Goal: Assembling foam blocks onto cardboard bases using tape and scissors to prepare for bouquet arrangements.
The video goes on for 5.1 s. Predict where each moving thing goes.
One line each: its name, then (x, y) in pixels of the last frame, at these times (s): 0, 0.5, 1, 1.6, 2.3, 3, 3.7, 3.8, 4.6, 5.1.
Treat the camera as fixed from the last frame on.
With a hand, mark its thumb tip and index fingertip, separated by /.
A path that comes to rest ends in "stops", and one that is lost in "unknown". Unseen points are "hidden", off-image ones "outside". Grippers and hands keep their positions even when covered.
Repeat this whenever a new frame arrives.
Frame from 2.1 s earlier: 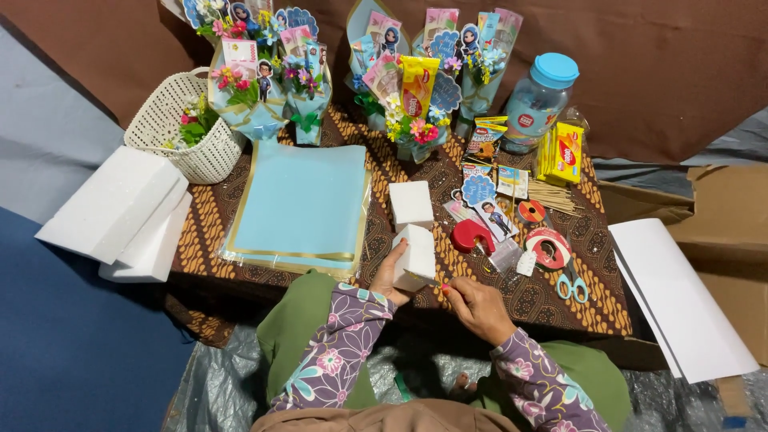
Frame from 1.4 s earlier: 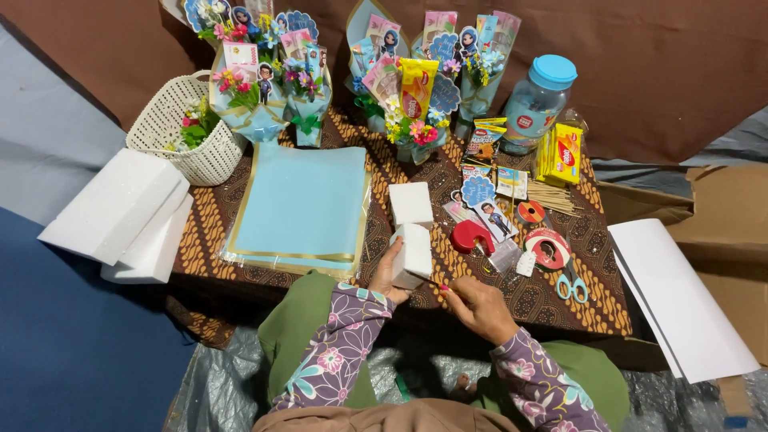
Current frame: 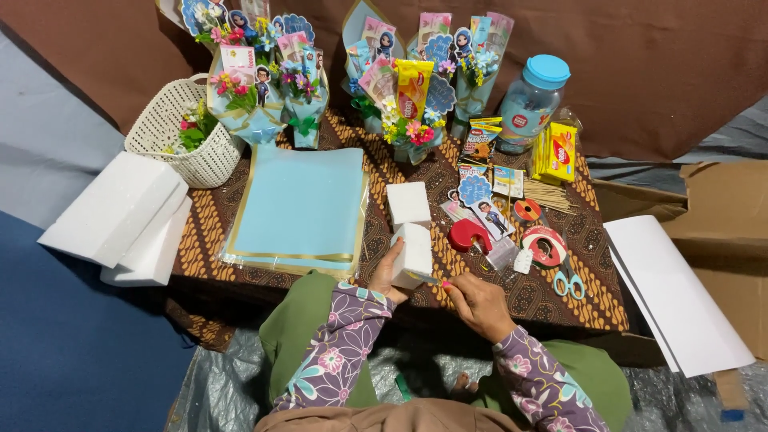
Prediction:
trimmed white foam block: (412, 256) (412, 256) (412, 256) (409, 254) (414, 259) (417, 261) (415, 258) (417, 258) (416, 258) (431, 268)
pink utility knife: (444, 284) (442, 285) (440, 283) (440, 282) (444, 282) (442, 277) (442, 273) (443, 273) (445, 270) (452, 248)
left hand: (403, 239)/(419, 245) (405, 239)/(421, 244) (402, 240)/(417, 247) (398, 236)/(415, 240) (406, 241)/(421, 247) (409, 247)/(419, 251) (404, 244)/(419, 247) (406, 245)/(420, 248) (402, 247)/(421, 250) (427, 247)/(439, 249)
right hand: (449, 287)/(448, 288) (445, 286)/(445, 287) (443, 285)/(441, 287) (443, 283)/(441, 284) (446, 284)/(444, 287) (445, 279)/(442, 282) (446, 277)/(444, 278) (446, 276)/(444, 277) (449, 270)/(446, 272) (456, 250)/(452, 251)

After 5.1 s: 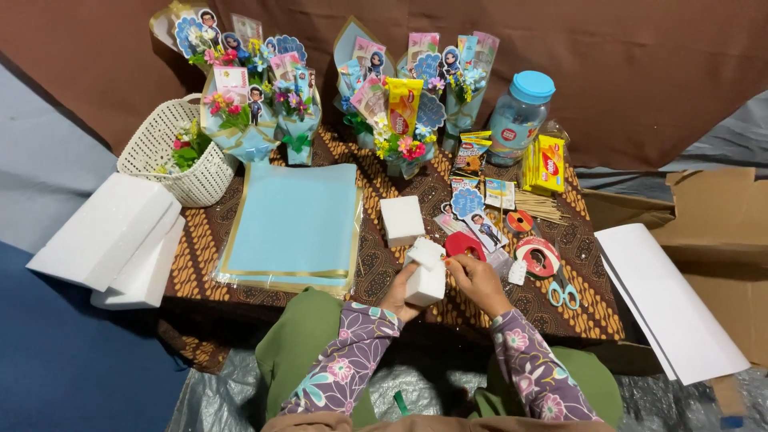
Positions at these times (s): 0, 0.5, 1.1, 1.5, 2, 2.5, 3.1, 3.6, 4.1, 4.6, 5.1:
trimmed white foam block: (425, 281) (418, 269) (412, 263) (413, 262) (419, 264) (413, 261) (418, 267) (420, 268) (418, 269) (425, 280) (414, 272)
pink utility knife: (445, 260) (475, 260) (444, 290) (468, 265) (444, 273) (446, 278) (440, 285) (449, 280) (449, 277) (449, 271) (473, 264)
small white foam slice: (426, 252) (468, 246) (433, 273) hidden hidden hidden hidden hidden hidden hidden hidden
left hand: (420, 261)/(432, 262) (410, 245)/(427, 258) (405, 239)/(426, 247) (405, 238)/(423, 246) (407, 238)/(428, 246) (398, 236)/(417, 242) (408, 250)/(425, 255) (412, 247)/(432, 253) (411, 243)/(430, 255) (420, 258)/(436, 268) (410, 246)/(423, 257)
right hand: (449, 263)/(445, 264) (477, 265)/(477, 272) (450, 292)/(443, 289) (469, 270)/(470, 266) (449, 275)/(447, 271) (452, 287)/(448, 278) (443, 289)/(440, 286) (452, 282)/(449, 281) (452, 279)/(448, 276) (452, 275)/(449, 272) (464, 275)/(458, 275)

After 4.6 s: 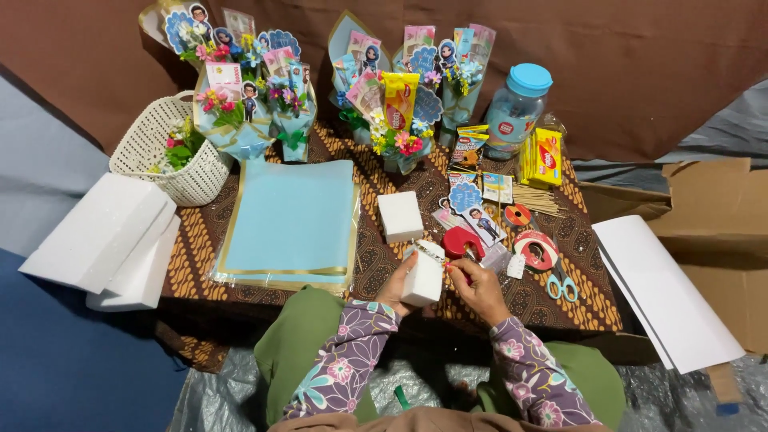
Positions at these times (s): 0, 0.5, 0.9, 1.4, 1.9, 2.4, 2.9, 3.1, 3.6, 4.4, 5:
trimmed white foam block: (424, 274) (413, 266) (402, 265) (406, 275) (417, 268) stops
pink utility knife: (448, 265) (472, 259) (445, 274) (446, 285) (453, 289) (461, 283) (445, 280) (444, 281) stops
left hand: (419, 252)/(434, 262) (409, 240)/(421, 251) (409, 261)/(393, 248) (414, 293)/(392, 258) (423, 289)/(415, 258) stops
right hand: (451, 269)/(448, 266) (463, 270)/(457, 270) (449, 277)/(446, 279) (446, 294)/(442, 284) (449, 298)/(447, 291) (452, 290)/(452, 286) (439, 297)/(441, 293) (440, 297)/(441, 292) (435, 291)/(437, 289) (432, 287)/(434, 288) (434, 294)/(437, 291)

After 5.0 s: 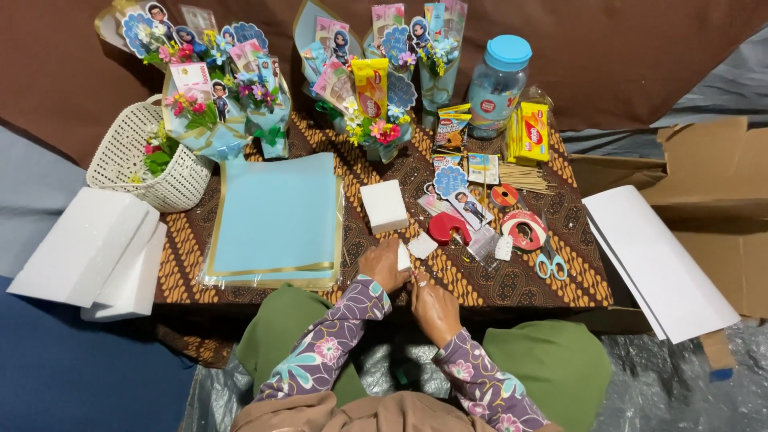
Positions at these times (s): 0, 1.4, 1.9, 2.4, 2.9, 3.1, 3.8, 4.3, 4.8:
trimmed white foam block: (400, 258) (401, 259) (398, 258) (376, 253) (385, 263) (377, 262) (377, 262) (389, 253) (376, 254)
pink utility knife: (414, 275) (415, 279) (423, 290) (443, 263) (448, 256) (459, 252) (479, 254) stops
thin white foam slice: hidden hidden (404, 275) (404, 275) (415, 252) (425, 255) stops
left hand: (408, 276)/(396, 252) (409, 275)/(395, 252) (409, 274)/(395, 250) (397, 250)/(377, 247) (364, 243)/(355, 241) (354, 241)/(345, 225) (340, 237)/(338, 239) (337, 246)/(330, 239) (374, 256)/(362, 249)
right hand: (414, 286)/(418, 283) (414, 290)/(421, 293) (418, 299)/(426, 306) (442, 268)/(437, 274) (444, 270)/(443, 263) (457, 264)/(457, 255) (382, 277)/(394, 236) (381, 280)/(410, 244) (389, 262)/(392, 246)

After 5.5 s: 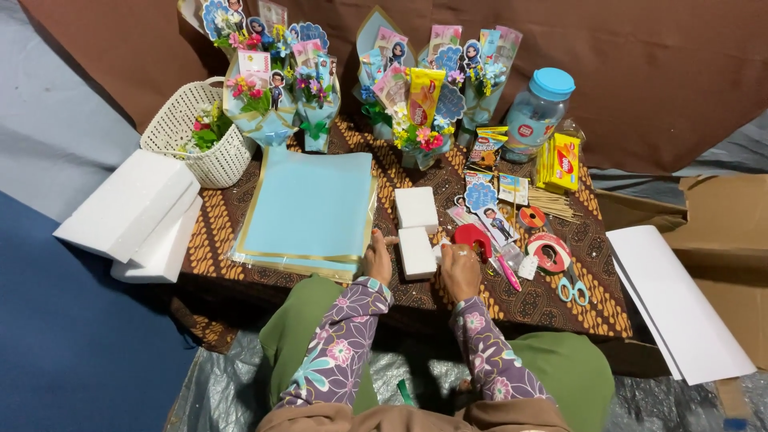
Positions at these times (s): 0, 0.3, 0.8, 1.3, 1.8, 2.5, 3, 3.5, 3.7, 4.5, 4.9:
trimmed white foam block: (416, 252) (409, 253) (404, 251) (405, 244) (406, 241) (411, 242) (417, 241) (417, 241) (417, 241) (403, 230) (404, 227)
square white foam block: (416, 209) (416, 209) (413, 205) (429, 178) (590, 211) (584, 216) (593, 225) stops
left hand: (375, 231)/(399, 241) (403, 235)/(393, 242) (379, 232)/(381, 228) (398, 228)/(378, 216) (399, 232)/(389, 219) (399, 229)/(393, 217) (478, 243)/(479, 231) (444, 209)/(448, 203) (443, 212)/(445, 203) (409, 260)/(409, 220) (412, 254)/(410, 219)
right hand: (443, 248)/(443, 252) (425, 261)/(421, 254) (416, 213)/(434, 192) (411, 186)/(444, 164) (570, 208)/(609, 202) (573, 212)/(597, 207) (443, 232)/(442, 241) (449, 236)/(444, 223) (459, 227)/(463, 228) (547, 193)/(542, 187) (550, 189)/(550, 182)

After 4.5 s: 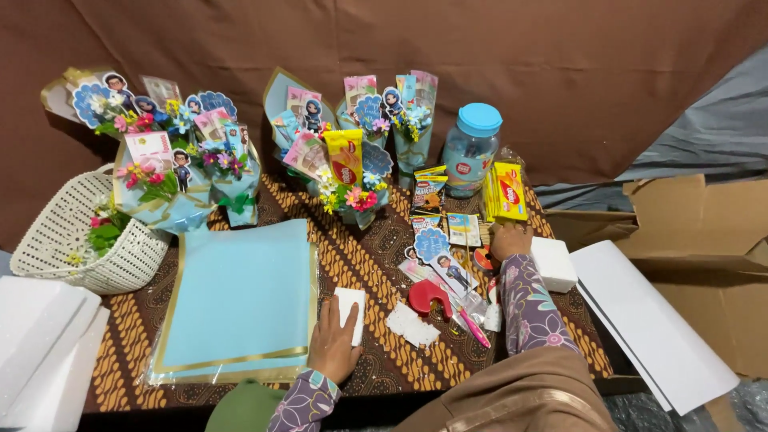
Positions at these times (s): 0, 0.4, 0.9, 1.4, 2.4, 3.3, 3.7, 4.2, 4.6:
small white foam slice: (404, 320) (404, 320) (400, 318) (394, 327) (545, 304) hidden hidden hidden hidden
thin white foam slice: (421, 332) (421, 332) hidden hidden (554, 334) hidden hidden hidden hidden
white printed paper sheets: (653, 325) (653, 325) (653, 325) (653, 325) (653, 325) (687, 306) (699, 337) (703, 365) (703, 365)
left hand: (360, 349)/(353, 303) (363, 341)/(353, 301) (381, 342)/(359, 301) (386, 350)/(376, 312) (385, 349)/(372, 312) (336, 332)/(322, 311) (338, 335)/(325, 313) (337, 337)/(324, 312) (349, 333)/(335, 314)
right hand: (498, 237)/(492, 229) (500, 234)/(499, 224) (409, 341)/(401, 322) (409, 338)/(385, 307) (543, 305)/(538, 298) (622, 331)/(617, 336) (624, 403)/(643, 412) (611, 427)/outside (722, 335)/(709, 336)

